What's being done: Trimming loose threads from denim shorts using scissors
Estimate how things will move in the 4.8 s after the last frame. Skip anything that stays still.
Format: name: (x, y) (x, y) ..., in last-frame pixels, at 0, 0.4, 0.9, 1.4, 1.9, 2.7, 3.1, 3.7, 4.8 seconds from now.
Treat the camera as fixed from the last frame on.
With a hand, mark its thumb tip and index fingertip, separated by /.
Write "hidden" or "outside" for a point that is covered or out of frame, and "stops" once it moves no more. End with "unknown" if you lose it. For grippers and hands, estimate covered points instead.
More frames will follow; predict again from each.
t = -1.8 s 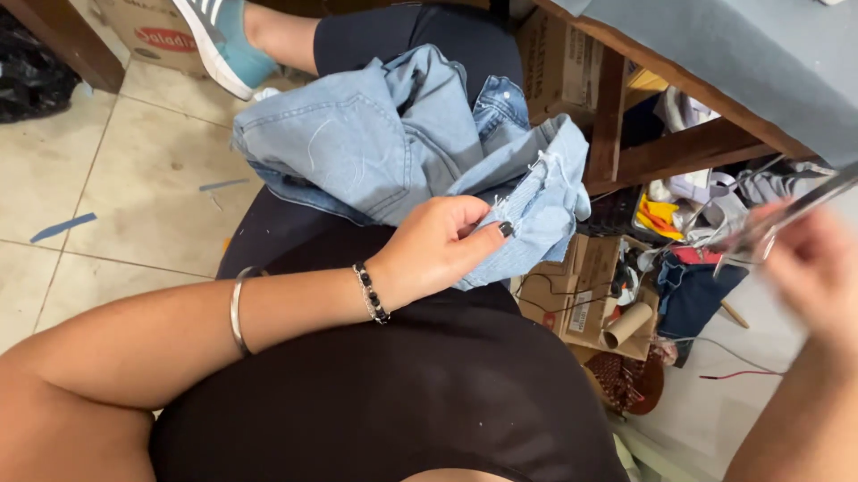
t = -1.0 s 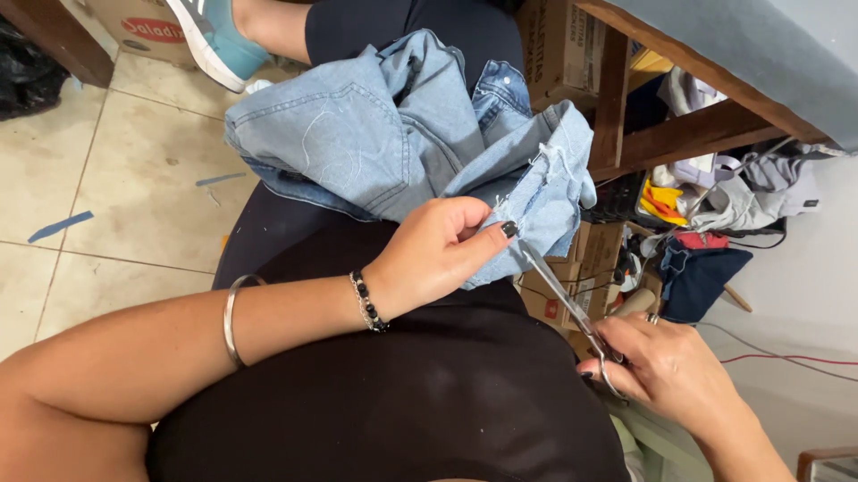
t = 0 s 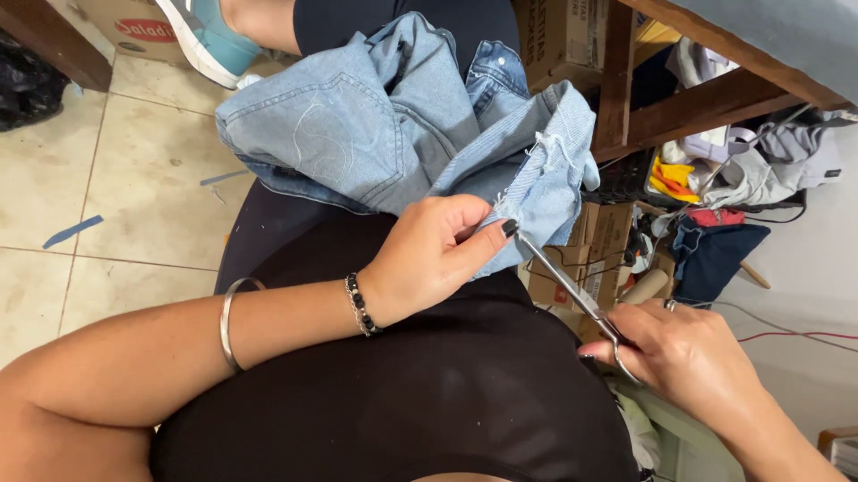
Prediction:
light blue denim shorts: (416, 138) (427, 141) (428, 140) (434, 139) (459, 142) (451, 157) (443, 161) (455, 146) (525, 159)
metal scissors: (579, 295) (555, 201) (617, 153) (546, 125) (675, 139) outside outside outside hidden
left hand: (509, 225)/(456, 250) (502, 239)/(500, 231) (496, 241)/(503, 231) (500, 230)/(476, 238) (490, 229)/(459, 241) (497, 254)/(503, 236) (503, 262)/(506, 227) (479, 231)/(486, 195) (507, 2)/(518, 3)
right hand: (592, 352)/(635, 343) (526, 254)/(534, 221) (556, 212)/(565, 182) (554, 174)/(564, 165) (622, 211)/(632, 193) outside unknown

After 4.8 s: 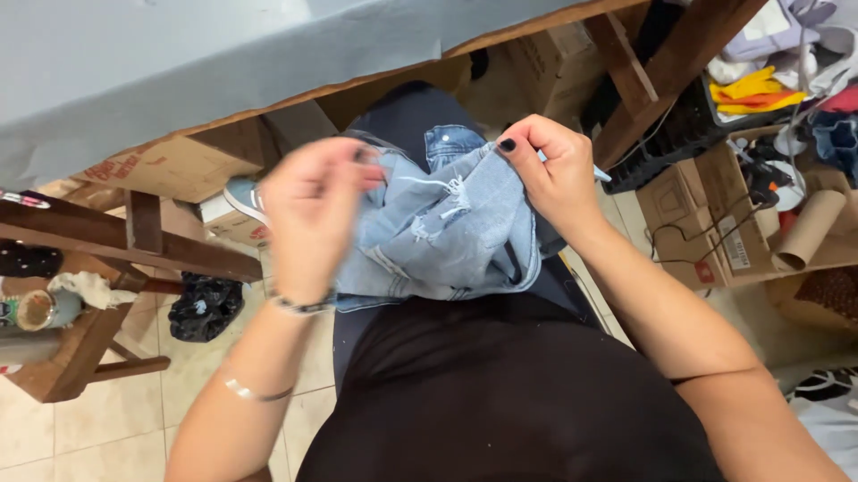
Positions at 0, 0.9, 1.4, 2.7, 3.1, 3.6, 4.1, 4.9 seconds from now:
light blue denim shorts: (442, 225) (423, 229) (414, 216) (418, 217) (418, 213) (420, 219) (414, 224) (408, 214)
left hand: (345, 155)/(356, 148) (393, 263)/(406, 245) (396, 248)/(399, 234) (378, 225)/(410, 220) (425, 246)/(430, 242) (388, 218)/(397, 206) (433, 273)/(419, 283) (441, 229)/(428, 249)
right hand: (502, 132)/(501, 150) (523, 157)/(521, 146) (525, 237)/(530, 244) (582, 214)/(582, 223) (561, 222)/(570, 220) (570, 176)/(563, 163) (558, 146)/(548, 155) (513, 171)/(511, 155)

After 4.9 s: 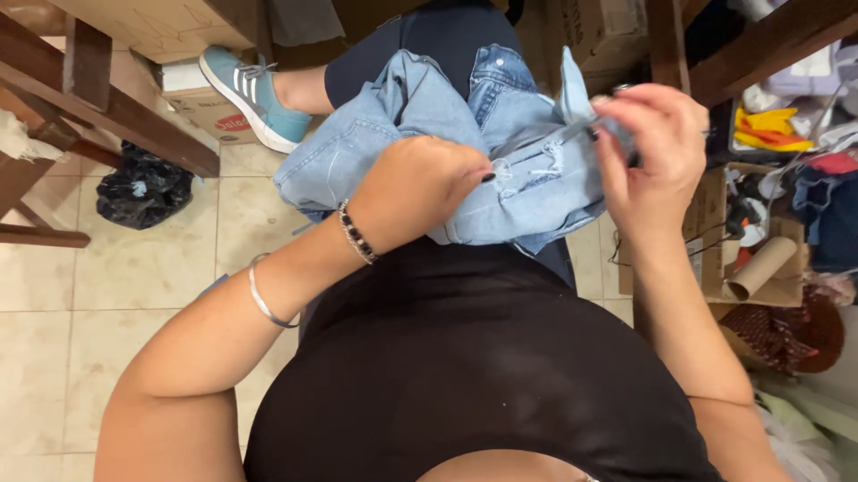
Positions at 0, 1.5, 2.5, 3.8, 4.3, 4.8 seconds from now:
light blue denim shorts: (456, 141) (446, 143) (456, 145) (475, 142) (470, 146) (505, 151)
left hand: (486, 168)/(462, 187) (539, 185)/(534, 171) (581, 184)/(592, 145) (525, 199)/(510, 177) (472, 218)/(460, 205) (457, 147)/(456, 121)
right hand: (593, 125)/(600, 105) (624, 121)/(654, 86) (660, 121)/(655, 105) (638, 108)/(634, 119) (628, 94)/(627, 107) (690, 78)/(690, 76)

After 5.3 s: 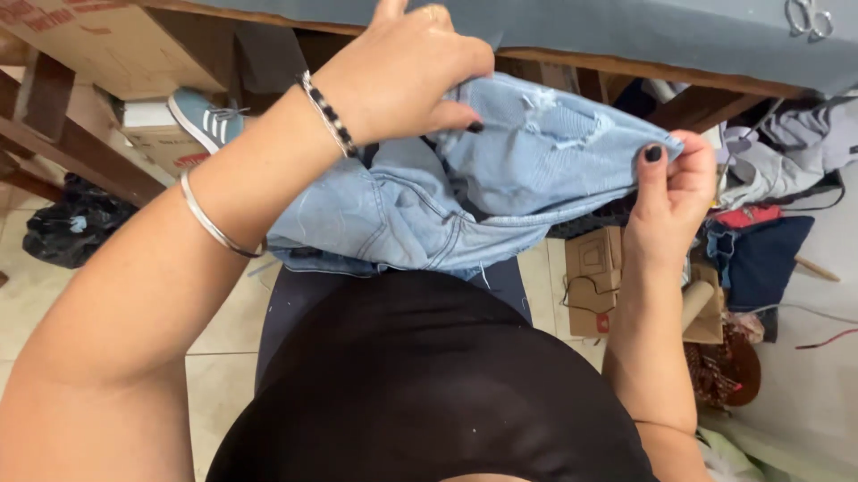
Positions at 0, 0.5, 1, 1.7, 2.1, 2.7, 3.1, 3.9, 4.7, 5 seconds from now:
light blue denim shorts: (463, 181) (477, 197) (473, 216) (500, 205) (413, 208) (416, 201) (432, 194) (396, 207) stops
left hand: (473, 119)/(458, 88) (565, 117)/(551, 110) (522, 202)/(505, 199) (505, 175)/(493, 169) (436, 218)/(459, 204) (448, 179)/(442, 152) (482, 127)/(465, 131) (446, 148)/(456, 97) (435, 175)/(448, 97) (422, 121)/(417, 108)
right hand: (656, 147)/(664, 144) (612, 189)/(669, 123) (748, 189)/(735, 189) (805, 219)/(810, 208) (556, 203)/(542, 202) (562, 195)/(546, 188) (596, 176)/(587, 160) (464, 136)/(470, 134) (462, 127)/(463, 127) (497, 121)/(495, 121)

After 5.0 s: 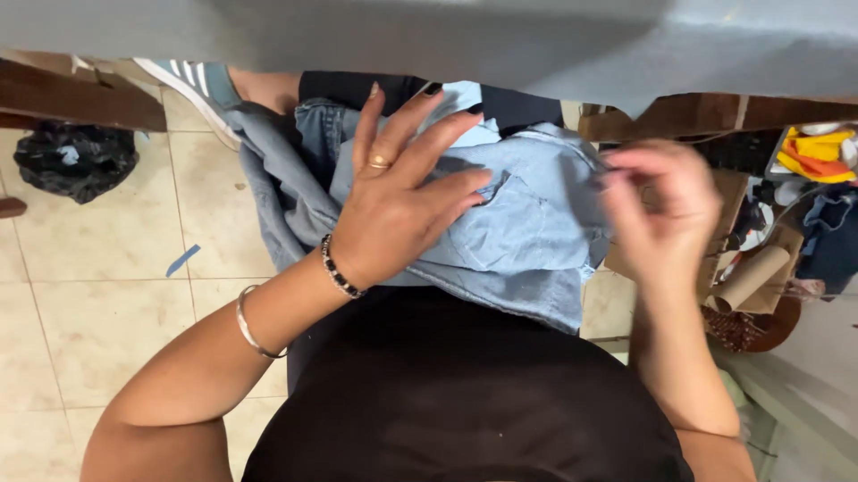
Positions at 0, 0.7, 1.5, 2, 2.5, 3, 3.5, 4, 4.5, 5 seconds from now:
light blue denim shorts: (436, 214) (436, 214) (426, 205) (425, 194) (424, 195) (421, 193) (421, 185) (422, 183) (428, 189) (414, 187)
left hand: (489, 187)/(483, 176) (342, 171)/(351, 174) (426, 247)/(411, 229) (462, 229)/(438, 226) (448, 219)/(450, 215) (441, 211)/(448, 210) (446, 216)/(447, 216) (439, 215)/(441, 223) (452, 224)/(441, 234) (448, 229)/(443, 228)
right hand: (605, 177)/(602, 174) (522, 177)/(531, 162) (645, 150)/(656, 169) (500, 197)/(516, 157) (515, 175)/(530, 171) (535, 164)/(544, 155) (457, 218)/(468, 212) (580, 159)/(593, 155) (717, 144)/(706, 146) (500, 172)/(498, 168)

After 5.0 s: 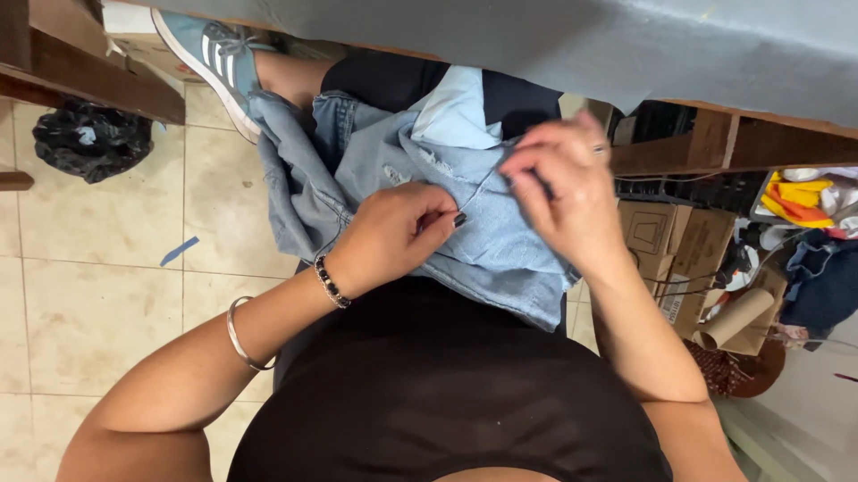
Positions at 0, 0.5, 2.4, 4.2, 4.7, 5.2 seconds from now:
light blue denim shorts: (422, 194) (422, 195) (445, 201) (446, 190) (440, 188) (467, 178)
left hand: (455, 222)/(451, 222) (451, 225)/(449, 221) (511, 168)/(499, 179) (364, 273)/(364, 206) (337, 237)/(344, 221) (454, 175)/(455, 175)
right hand: (508, 172)/(507, 169) (491, 180)/(492, 175) (809, 272)/(801, 249) unknown

